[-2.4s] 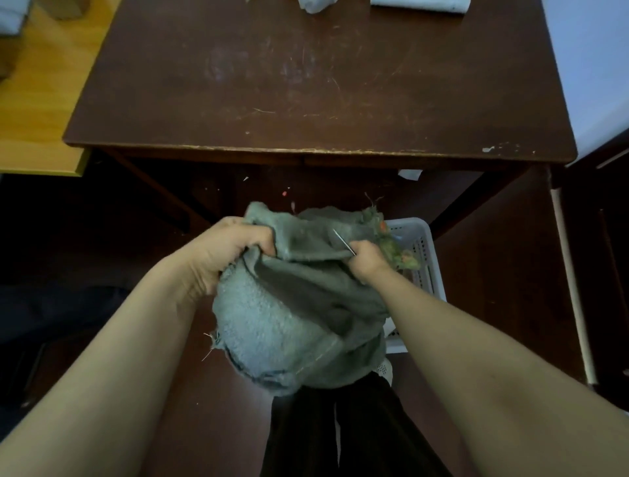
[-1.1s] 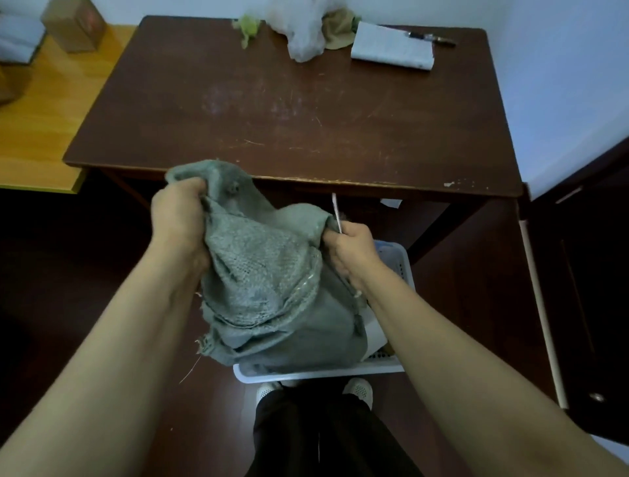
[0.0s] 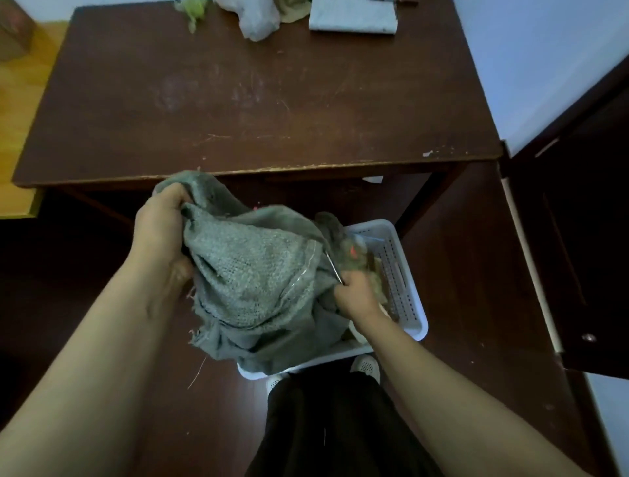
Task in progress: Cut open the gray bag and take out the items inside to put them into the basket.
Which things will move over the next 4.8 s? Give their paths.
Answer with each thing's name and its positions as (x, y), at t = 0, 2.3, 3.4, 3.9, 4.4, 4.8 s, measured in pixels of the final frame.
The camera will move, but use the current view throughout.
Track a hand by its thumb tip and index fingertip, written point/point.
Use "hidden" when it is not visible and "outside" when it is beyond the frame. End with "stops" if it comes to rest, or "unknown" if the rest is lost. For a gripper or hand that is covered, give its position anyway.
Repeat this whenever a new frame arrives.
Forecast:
gray woven bag: (260, 280) (319, 311) (312, 335) (299, 343) (287, 341) (292, 339)
slim metal utility knife: (335, 269) (376, 234) hidden (304, 262) (309, 263) (310, 247)
left hand: (195, 203)/(191, 208) (244, 286)/(246, 281) (248, 287)/(269, 282) (261, 327)/(256, 316) (268, 343)/(264, 329) (280, 288)/(247, 272)
right hand: (335, 291)/(331, 296) (369, 255)/(355, 245) (367, 274)/(353, 268) (297, 293)/(281, 290) (307, 279)/(307, 279) (275, 270)/(286, 278)

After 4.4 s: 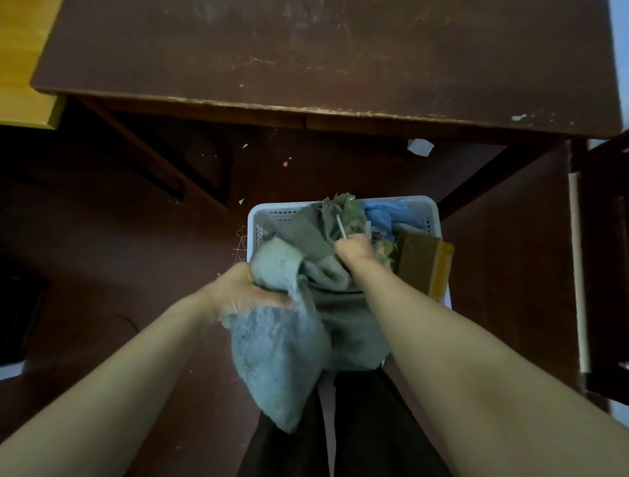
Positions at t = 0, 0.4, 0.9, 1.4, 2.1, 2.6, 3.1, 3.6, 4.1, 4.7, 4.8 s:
gray woven bag: (305, 310) (314, 312) (334, 278) (311, 249) (313, 273) (316, 270) (320, 267) (320, 286) (310, 300) (334, 268) (331, 260)
slim metal utility knife: (342, 229) (359, 208) (437, 207) (424, 246) (378, 270) (382, 268) (379, 255) (378, 252) (347, 253) (422, 245) (420, 239)
left hand: (286, 310)/(284, 293) (309, 252)/(272, 227) (275, 233)/(282, 225) (307, 247)/(302, 241) (283, 230)/(269, 245) (276, 241)/(282, 229) (278, 223)/(288, 204) (268, 198)/(274, 185) (272, 225)/(268, 225) (307, 327)/(274, 276) (319, 335)/(295, 284)
right hand: (337, 247)/(336, 247) (311, 228)/(324, 240) (392, 220)/(415, 242) (402, 260)/(407, 270) (350, 285)/(351, 286) (356, 283)/(356, 283) (358, 274)/(350, 269) (353, 270)/(360, 282) (319, 262)/(335, 212) (385, 240)/(373, 245) (386, 234)/(374, 240)

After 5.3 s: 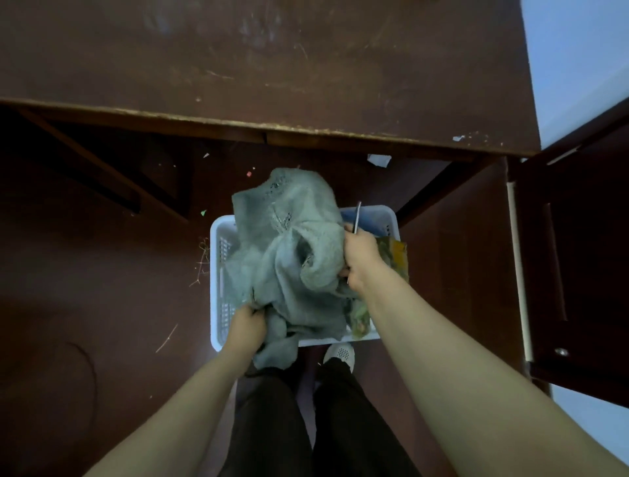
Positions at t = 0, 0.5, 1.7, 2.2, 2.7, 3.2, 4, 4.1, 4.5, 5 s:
gray woven bag: (290, 261) (291, 295) (273, 266) (283, 254) (309, 250) (304, 255) (295, 262) (292, 260) (281, 249) (291, 244)
slim metal utility knife: (357, 219) (349, 195) (370, 263) (397, 249) (400, 205) (337, 268) (393, 264) (380, 256) (395, 240) (384, 257)
left hand: (258, 309)/(270, 315) (248, 237)/(262, 255) (229, 294)/(234, 275) (270, 307)/(271, 311) (284, 251)/(283, 241) (314, 255)/(316, 247) (233, 290)/(241, 289) (216, 287)/(224, 285) (220, 200)/(220, 212) (232, 152)/(249, 157)
right hand: (338, 231)/(326, 227) (329, 217)/(330, 194) (331, 270)/(342, 279) (358, 252)/(367, 264) (370, 220)/(385, 234) (308, 299)/(305, 268) (358, 276)/(369, 280) (351, 265)/(358, 269) (364, 249)/(371, 252) (348, 268)/(359, 276)

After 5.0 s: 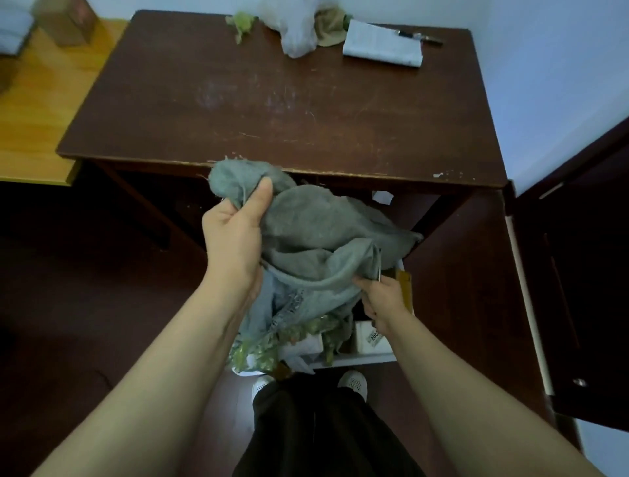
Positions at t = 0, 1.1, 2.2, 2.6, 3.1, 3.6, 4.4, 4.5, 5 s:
gray woven bag: (305, 251) (308, 290) (341, 278) (345, 275) (353, 260) (343, 258) (323, 285) (322, 287) (325, 297)
slim metal utility knife: (379, 268) (367, 249) (415, 217) (379, 235) (429, 235) (392, 240) (278, 244) (272, 249) (285, 262)
white plastic mailer package: hidden hidden (291, 364) (291, 364) (291, 364) (291, 364) (291, 364) (291, 364) (255, 367)
left hand: (269, 182)/(280, 184) (250, 254)/(264, 258) (306, 226)/(302, 228) (331, 244)/(341, 228) (334, 301)/(303, 268) (314, 260)/(317, 261) (255, 314)/(256, 316) (251, 334)/(261, 343) (281, 358)/(287, 358)
right hand: (351, 278)/(359, 284) (342, 264)/(348, 263) (388, 239)/(395, 242) (343, 255)/(348, 249) (398, 243)/(398, 251) (362, 238)/(372, 252) (281, 251)/(283, 245) (272, 261)/(271, 239) (288, 267)/(291, 262)

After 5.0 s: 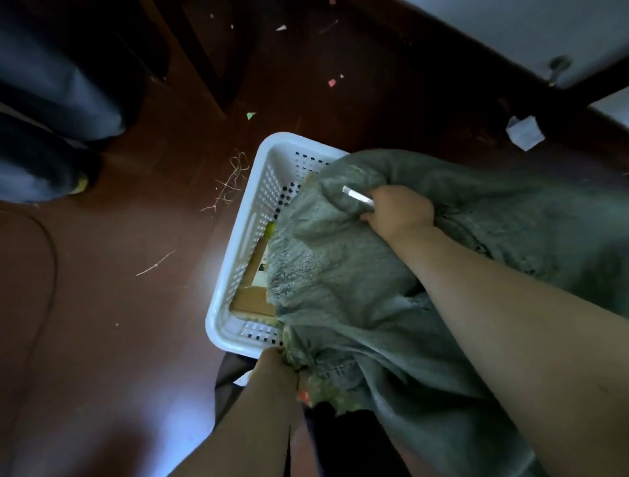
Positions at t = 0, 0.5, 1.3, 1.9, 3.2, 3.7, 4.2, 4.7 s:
gray woven bag: (413, 300) (442, 317) (453, 383) (416, 375) (526, 475) outside outside outside
slim metal utility knife: (360, 198) (395, 190) (426, 314) (565, 277) (609, 444) outside hidden outside
white plastic mailer package: (245, 379) (275, 276) hidden hidden hidden hidden hidden hidden
left hand: (291, 353)/(300, 354) (292, 284)/(294, 277) (320, 304)/(303, 284) (303, 286)/(289, 274) (566, 353)/(619, 369) outside/(602, 275) outside unknown
right hand: (363, 209)/(370, 201) (399, 211)/(403, 212) (382, 340)/(406, 362) (536, 269)/(527, 299) (585, 476)/outside outside unknown

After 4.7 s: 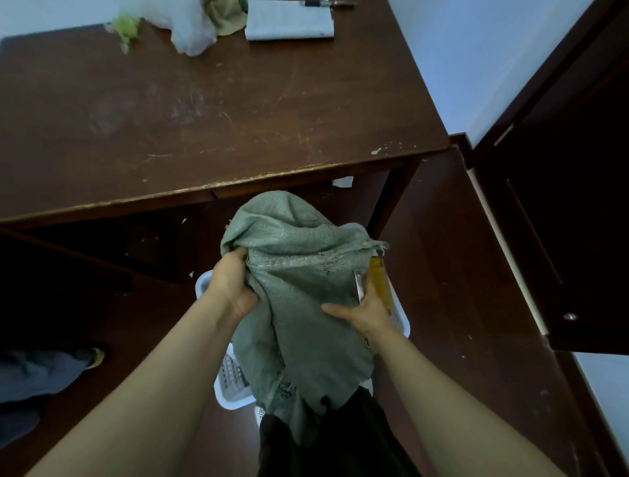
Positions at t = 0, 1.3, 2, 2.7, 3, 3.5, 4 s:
gray woven bag: (298, 305) (230, 324) (228, 290) (219, 322) (243, 288) (230, 236) (224, 241)
slim metal utility knife: (359, 288) (351, 176) (380, 115) hidden hidden hidden hidden
left hand: (250, 245)/(270, 243) (170, 179)/(184, 175) (107, 96)/(112, 96) (243, 178)/(253, 145) (269, 269)/(235, 200) (114, 188)/(134, 177) (56, 123)/(82, 96)
right hand: (319, 308)/(349, 264) (304, 205)/(304, 215) (323, 166)/(332, 175) (226, 257)/(238, 134) (284, 162)/(294, 144) (298, 108)/(328, 91) (300, 67)/(319, 40)

